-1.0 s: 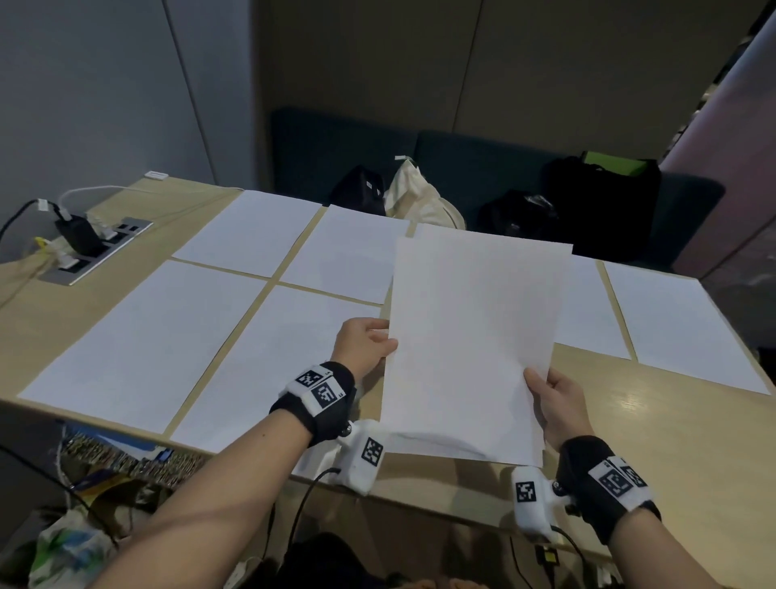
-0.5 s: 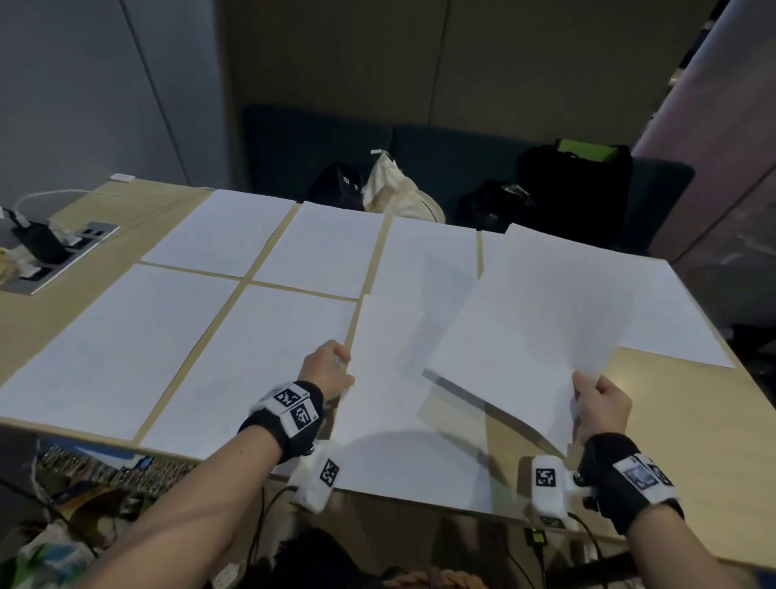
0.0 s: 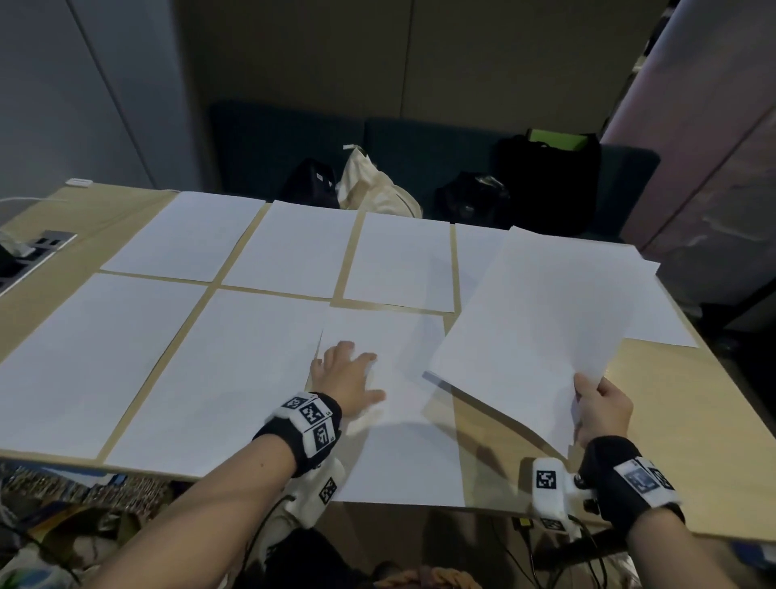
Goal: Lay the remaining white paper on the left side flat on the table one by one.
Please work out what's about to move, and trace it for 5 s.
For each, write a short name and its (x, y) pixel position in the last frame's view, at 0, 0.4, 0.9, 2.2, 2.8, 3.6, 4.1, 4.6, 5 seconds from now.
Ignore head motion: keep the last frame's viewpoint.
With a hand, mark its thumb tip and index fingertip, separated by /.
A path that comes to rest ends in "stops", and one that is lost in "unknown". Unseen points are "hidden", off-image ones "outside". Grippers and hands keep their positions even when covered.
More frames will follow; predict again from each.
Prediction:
white paper sheet: (542, 330) (556, 343) (553, 342) (537, 345) (535, 369) (668, 418) (677, 429) (689, 433) (688, 432)
left hand: (382, 389)/(373, 353) (405, 416)/(399, 361) (406, 418)/(399, 361) (418, 374)/(403, 338) (474, 362)/(469, 361) (496, 384)/(471, 354) (508, 400)/(498, 371) (534, 472)/(542, 410) (537, 478)/(546, 416)
right hand: (578, 377)/(571, 374) (594, 384)/(588, 379) (589, 384)/(588, 378) (580, 384)/(577, 377) (596, 395)/(585, 407) (754, 451)/(751, 458) (694, 427)/(697, 413) (649, 451)/(655, 417) (654, 453)/(661, 420)

